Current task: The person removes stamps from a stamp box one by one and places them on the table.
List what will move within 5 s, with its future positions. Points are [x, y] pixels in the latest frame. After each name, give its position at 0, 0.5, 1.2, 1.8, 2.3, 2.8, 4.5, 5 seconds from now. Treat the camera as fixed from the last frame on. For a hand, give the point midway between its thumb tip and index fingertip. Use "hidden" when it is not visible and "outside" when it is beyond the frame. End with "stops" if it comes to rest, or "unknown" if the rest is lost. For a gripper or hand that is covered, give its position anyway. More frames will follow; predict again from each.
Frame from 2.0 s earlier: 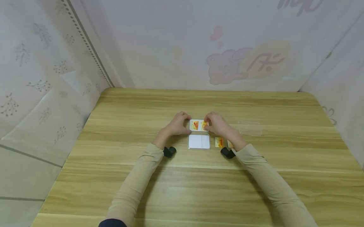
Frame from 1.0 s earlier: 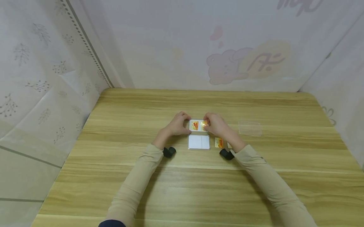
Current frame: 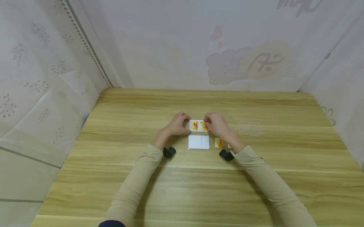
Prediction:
yellow and red stamp: [205, 126] [205, 125] [206, 125] [210, 125] [215, 125] [220, 125] [228, 129] [227, 129]
right hand: [201, 124] [202, 123] [203, 120] [207, 120] [213, 120] [218, 120] [225, 124] [223, 121]

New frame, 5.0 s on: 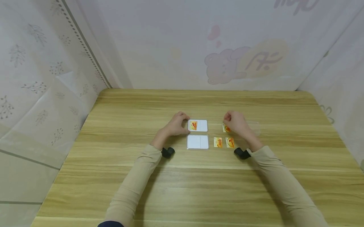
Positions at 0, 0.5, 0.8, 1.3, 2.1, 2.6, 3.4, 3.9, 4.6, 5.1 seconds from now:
right hand: [221, 120] [215, 119] [210, 119] [203, 120] [195, 121] [192, 122] [191, 124] [191, 123] stops

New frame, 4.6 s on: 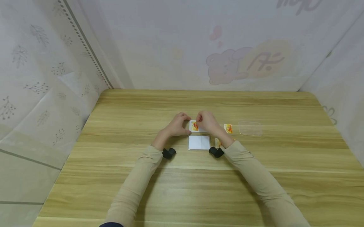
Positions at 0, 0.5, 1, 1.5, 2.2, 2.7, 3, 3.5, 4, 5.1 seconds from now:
yellow and red stamp: [195, 126] [196, 125] [199, 125] [202, 124] [208, 125] [212, 125] [215, 125] [217, 127] stops
right hand: [193, 123] [194, 122] [196, 121] [199, 120] [205, 120] [210, 121] [212, 121] [214, 122] [215, 123] [217, 120]

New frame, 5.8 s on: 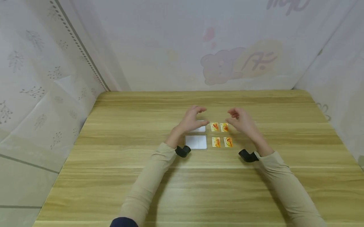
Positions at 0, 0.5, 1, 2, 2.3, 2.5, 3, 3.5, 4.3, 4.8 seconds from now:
left hand: [203, 116] [215, 116] [227, 117] [238, 121] stops
right hand: [224, 116] [232, 115] [241, 116] [251, 121] [250, 123] stops

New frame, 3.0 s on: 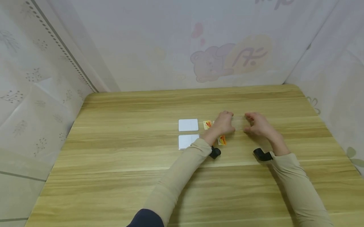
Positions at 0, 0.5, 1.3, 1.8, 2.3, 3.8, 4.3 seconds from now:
clear plastic box lid: [239, 124] [239, 124] [239, 123] [239, 122] [236, 119] [215, 114] [209, 114]
left hand: [229, 122] [228, 121] [228, 122] [229, 119] [226, 116] [205, 113] [199, 114]
right hand: [242, 122] [241, 123] [241, 124] [242, 123] [240, 120] [219, 117] [212, 117]

